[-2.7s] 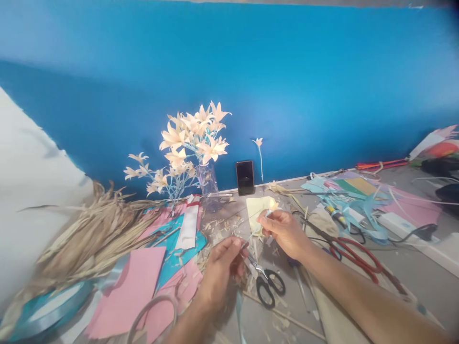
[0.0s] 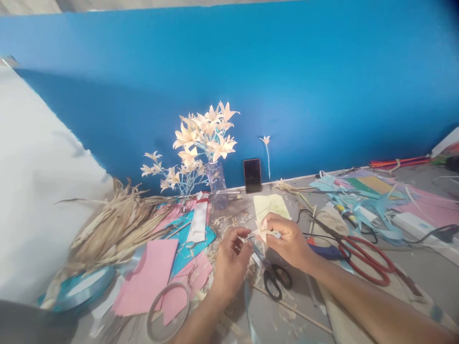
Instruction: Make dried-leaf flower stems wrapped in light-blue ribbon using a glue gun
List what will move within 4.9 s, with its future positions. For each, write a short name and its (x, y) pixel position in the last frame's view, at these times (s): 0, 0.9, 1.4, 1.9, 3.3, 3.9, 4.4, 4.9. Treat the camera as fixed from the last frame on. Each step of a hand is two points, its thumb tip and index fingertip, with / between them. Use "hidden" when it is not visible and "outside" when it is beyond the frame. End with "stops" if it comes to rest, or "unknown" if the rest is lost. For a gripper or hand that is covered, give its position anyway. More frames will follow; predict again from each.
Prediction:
dried-leaf flower with light-blue wrapped stem: (266, 233) (246, 222) (247, 209) (263, 199) (238, 222) (249, 220) (247, 224) (245, 221)
left hand: (249, 244)/(250, 236) (253, 240)/(249, 247) (247, 233)/(245, 232) (259, 246)/(253, 231) (250, 236)/(245, 246) (253, 237)/(251, 240) (246, 238)/(247, 241) (247, 237)/(245, 241)
right hand: (259, 234)/(267, 242) (253, 241)/(253, 242) (253, 234)/(256, 236) (262, 214)/(265, 221) (251, 251)/(252, 249) (253, 248)/(255, 250) (255, 237)/(255, 240) (259, 230)/(258, 234)

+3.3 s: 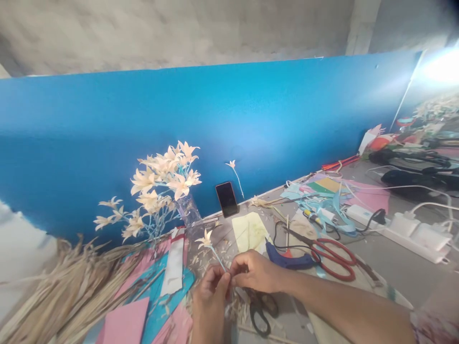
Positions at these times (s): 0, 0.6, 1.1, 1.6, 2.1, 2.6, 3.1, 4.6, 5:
dried-leaf flower with light-blue wrapped stem: (216, 256) (226, 251) (225, 256) (223, 253) (220, 251) (215, 249) (211, 249) (196, 247) (186, 246)
small dried-leaf flower with long light-blue stem: (237, 178) (237, 178) (237, 178) (237, 178) (237, 178) (228, 185) (229, 207) (210, 259) (208, 263)
left hand: (229, 269)/(227, 283) (231, 270)/(231, 274) (226, 272)/(227, 275) (227, 271)/(226, 276) (223, 267)/(221, 273) (223, 266)/(220, 274) (221, 267)/(219, 274) (207, 264)/(205, 266) (199, 267)/(197, 272)
right hand: (232, 286)/(234, 284) (234, 283)/(236, 284) (234, 268)/(235, 272) (238, 259)/(238, 264) (241, 186)/(243, 184) (234, 186)/(237, 183) (231, 206)/(232, 202) (223, 280)/(232, 281) (218, 293)/(228, 295)

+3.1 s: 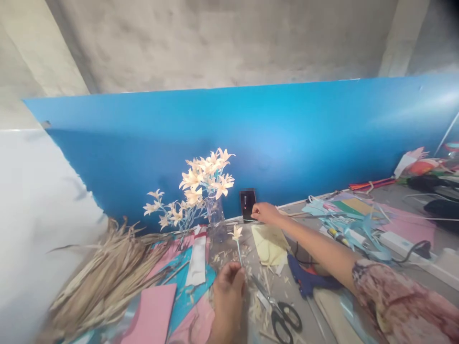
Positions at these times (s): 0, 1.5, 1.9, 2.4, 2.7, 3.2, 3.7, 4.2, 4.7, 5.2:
dried-leaf flower with light-blue wrapped stem: (238, 248) (227, 244) (218, 241) (233, 254) (245, 266) (248, 256) (241, 263) (243, 263) (249, 258) (250, 257)
small dried-leaf flower with long light-blue stem: (252, 212) (247, 254) (242, 259) (244, 268) (250, 262) (253, 256) (251, 256) (253, 255) (258, 254) (261, 255)
left hand: (247, 267)/(244, 274) (237, 261)/(233, 263) (230, 262)/(227, 267) (244, 273)/(239, 278) (251, 275)/(243, 279) (250, 278)/(248, 277) (250, 279)/(247, 276) (253, 282)/(248, 277) (258, 284)/(254, 273) (258, 284)/(254, 272)
right hand: (253, 212)/(254, 209) (253, 278)/(259, 282) (247, 290)/(254, 295) (247, 297)/(254, 300) (247, 285)/(254, 288) (254, 274)/(253, 278) (255, 283)/(256, 287) (256, 283)/(259, 289) (254, 275)/(262, 288) (256, 275)/(265, 287)

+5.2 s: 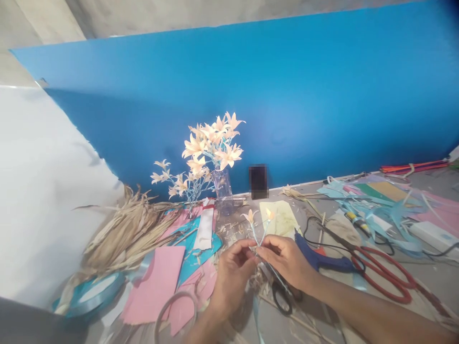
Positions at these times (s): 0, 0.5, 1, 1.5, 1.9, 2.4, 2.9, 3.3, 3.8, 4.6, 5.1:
dried-leaf flower with light-blue wrapped stem: (253, 231) (253, 235) (249, 240) (243, 243) (246, 241) (250, 233) (247, 238) (248, 239) (246, 239) (246, 241) (234, 252)
small dried-leaf flower with long light-blue stem: (265, 231) (265, 233) (263, 237) (260, 239) (261, 238) (263, 232) (261, 236) (264, 239) (263, 237) (265, 239) (262, 253)
left hand: (259, 257)/(257, 245) (262, 258)/(258, 248) (257, 253)/(255, 252) (253, 249)/(251, 258) (261, 254)/(258, 251) (262, 257)/(260, 248) (264, 258)/(260, 250) (262, 255)/(261, 254) (260, 255)/(258, 251) (253, 254)/(255, 261) (253, 249)/(256, 254)
right hand: (258, 248)/(267, 259) (259, 250)/(270, 261) (260, 253)/(271, 267) (258, 256)/(268, 269) (259, 255)/(265, 269) (258, 247)/(266, 263) (259, 251)/(269, 269) (259, 251)/(268, 266) (259, 247)/(266, 261) (264, 249)/(276, 266) (261, 255)/(266, 270)

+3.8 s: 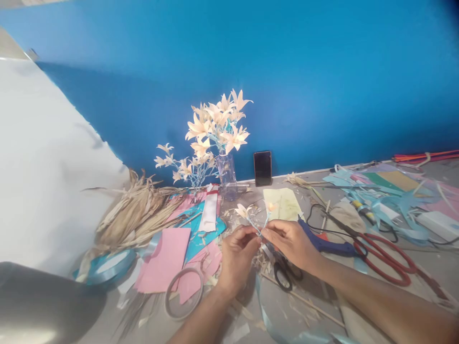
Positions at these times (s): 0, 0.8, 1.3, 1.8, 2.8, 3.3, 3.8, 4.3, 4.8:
dried-leaf flower with light-blue wrapped stem: (250, 223) (249, 225) (238, 235) (247, 224) (261, 221) (258, 218) (259, 217) (260, 217) (261, 213)
small dried-leaf flower with long light-blue stem: (267, 221) (269, 223) (265, 236) (269, 221) (269, 222) (271, 218) (271, 219) (271, 218) (276, 214)
left hand: (263, 237)/(262, 234) (257, 237)/(258, 243) (256, 232)/(259, 237) (261, 237)/(265, 239) (270, 241)/(269, 245) (267, 247)/(264, 242) (275, 246)/(271, 247) (268, 237)/(269, 252) (266, 244)/(266, 238)
right hand: (263, 230)/(269, 243) (267, 232)/(279, 248) (264, 238)/(269, 252) (264, 230)/(273, 247) (262, 232)/(269, 243) (266, 229)/(274, 242) (264, 230)/(272, 241) (264, 229)/(272, 241) (270, 225)/(279, 236)

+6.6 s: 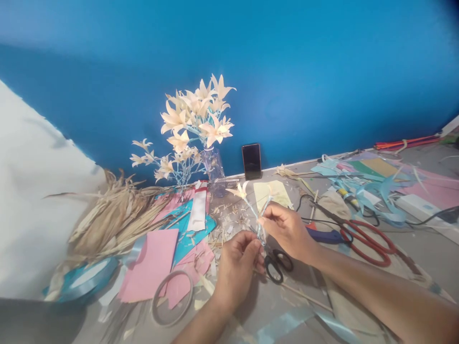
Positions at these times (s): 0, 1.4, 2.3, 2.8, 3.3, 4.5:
dried-leaf flower with light-blue wrapped stem: (251, 209) (237, 219) (224, 225) (229, 222) (231, 220) (237, 229)
small dried-leaf flower with long light-blue stem: (265, 206) (260, 215) (245, 219) (245, 216) (248, 215) (256, 222)
left hand: (262, 238)/(261, 249) (257, 236)/(258, 239) (241, 230)/(239, 241) (238, 230)/(244, 243) (242, 232)/(245, 245) (257, 238)/(256, 254)
right hand: (261, 219)/(270, 228) (254, 222)/(260, 230) (242, 254)/(250, 257) (242, 251)/(251, 253) (243, 254)/(251, 255) (256, 227)/(263, 239)

